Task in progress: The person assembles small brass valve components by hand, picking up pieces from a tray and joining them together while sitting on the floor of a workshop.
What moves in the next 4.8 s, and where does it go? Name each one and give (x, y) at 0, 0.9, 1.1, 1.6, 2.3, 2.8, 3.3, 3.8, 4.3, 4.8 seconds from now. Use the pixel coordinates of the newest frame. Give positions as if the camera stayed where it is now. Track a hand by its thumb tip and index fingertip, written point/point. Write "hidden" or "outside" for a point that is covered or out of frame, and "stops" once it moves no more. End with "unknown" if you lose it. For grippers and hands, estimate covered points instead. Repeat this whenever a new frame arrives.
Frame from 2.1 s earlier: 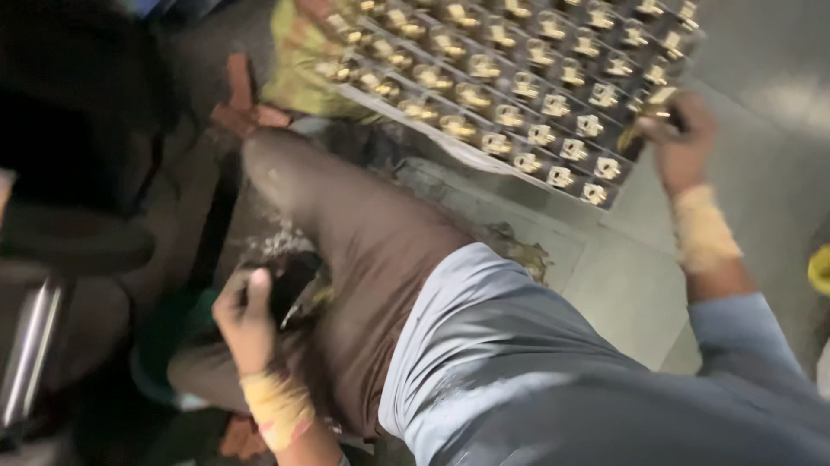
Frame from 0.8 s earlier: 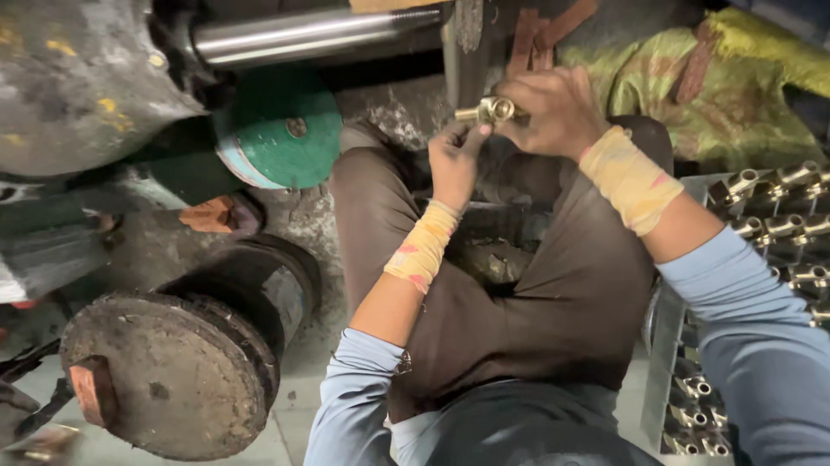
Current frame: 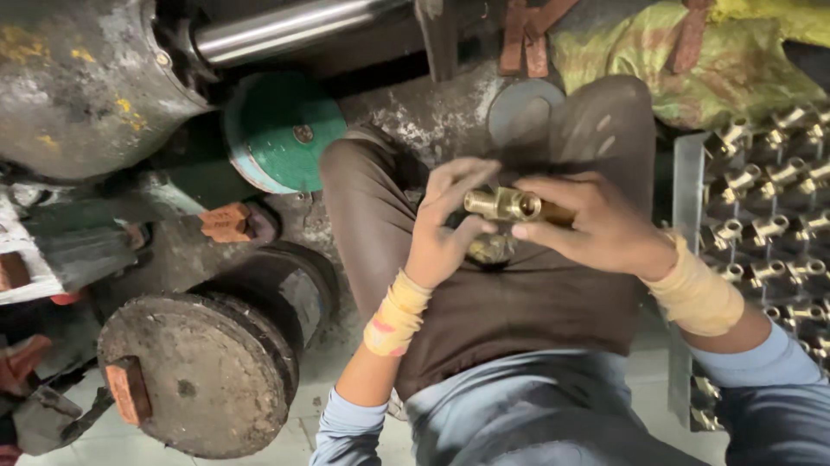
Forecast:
brass valve body: (508, 205) (468, 93) (468, 106) (466, 124) (643, 292) (826, 407) (752, 378) hidden hidden hidden
brass valve body: outside outside outside outside outside outside (818, 382) (822, 258) (490, 123) (487, 89)
left hand: (485, 223)/(486, 182) (471, 109)/(470, 107) (469, 111)/(468, 117) (465, 127)/(466, 137) (654, 315)/(638, 279) (590, 198)/(591, 188) (521, 177)/(524, 173) (543, 230)/(544, 216) (486, 141)/(488, 129) (478, 117)/(484, 122)
right hand: (519, 232)/(510, 200) (475, 99)/(477, 73) (472, 106)/(488, 89) (468, 123)/(474, 133) (635, 322)/(680, 284) (813, 409)/outside (783, 382)/(810, 379) (760, 278)/(755, 250) (518, 127)/(500, 103) (488, 108)/(499, 86)

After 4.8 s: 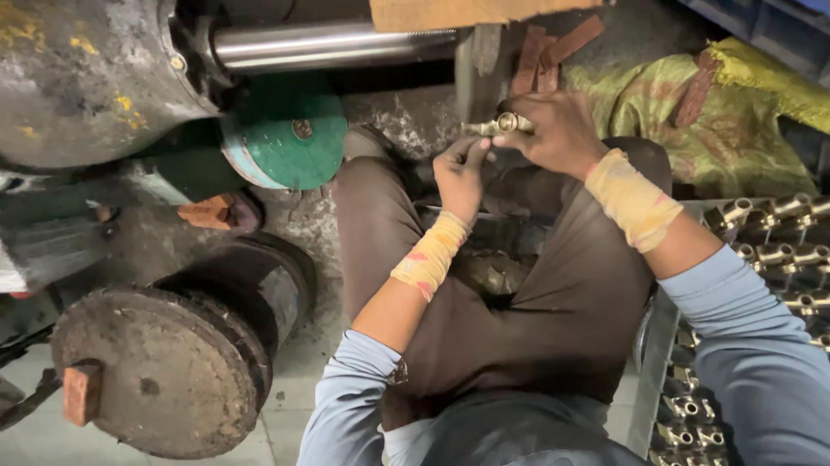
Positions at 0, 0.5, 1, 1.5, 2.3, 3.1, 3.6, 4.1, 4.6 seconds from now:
brass valve body: (501, 126) (514, 186) (549, 308) (508, 195) (489, 118) (578, 276) outside (769, 433) (735, 415)
brass valve body: outside outside outside outside outside outside outside outside (811, 438)
left hand: (484, 145)/(490, 149) (492, 201)/(493, 195) (537, 314)/(524, 285) (508, 204)/(502, 192) (479, 129)/(481, 136) (561, 285)/(557, 277) (523, 224)/(517, 228) (506, 209)/(509, 217) (507, 218)/(510, 229)
right hand: (497, 140)/(511, 118) (515, 206)/(520, 174) (552, 340)/(554, 270) (528, 192)/(525, 160) (488, 123)/(501, 114) (610, 295)/(589, 262) outside (753, 431)/(788, 432) (756, 419)/(782, 421)

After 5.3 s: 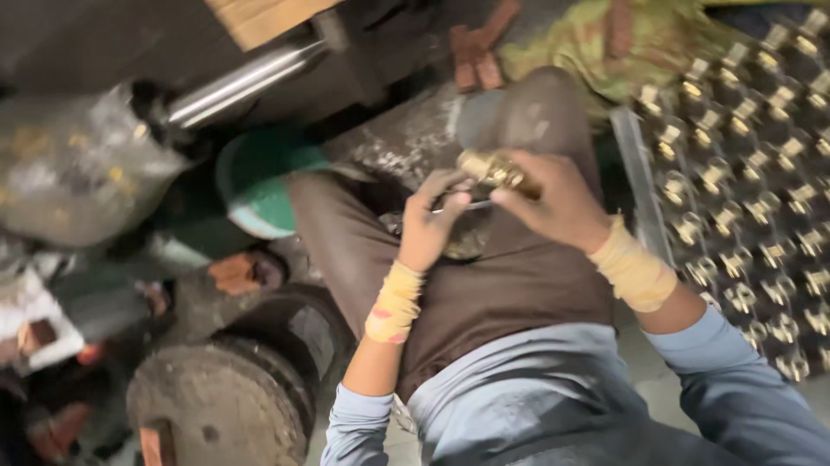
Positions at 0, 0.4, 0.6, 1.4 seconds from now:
brass valve body: (494, 171) (407, 106) (408, 95) (421, 137)
left hand: (463, 194)/(464, 177) (420, 118)/(422, 108) (417, 106)/(424, 108) (422, 160)/(415, 151)
right hand: (505, 190)/(505, 153) (424, 104)/(403, 83) (415, 93)/(401, 72) (433, 144)/(437, 154)

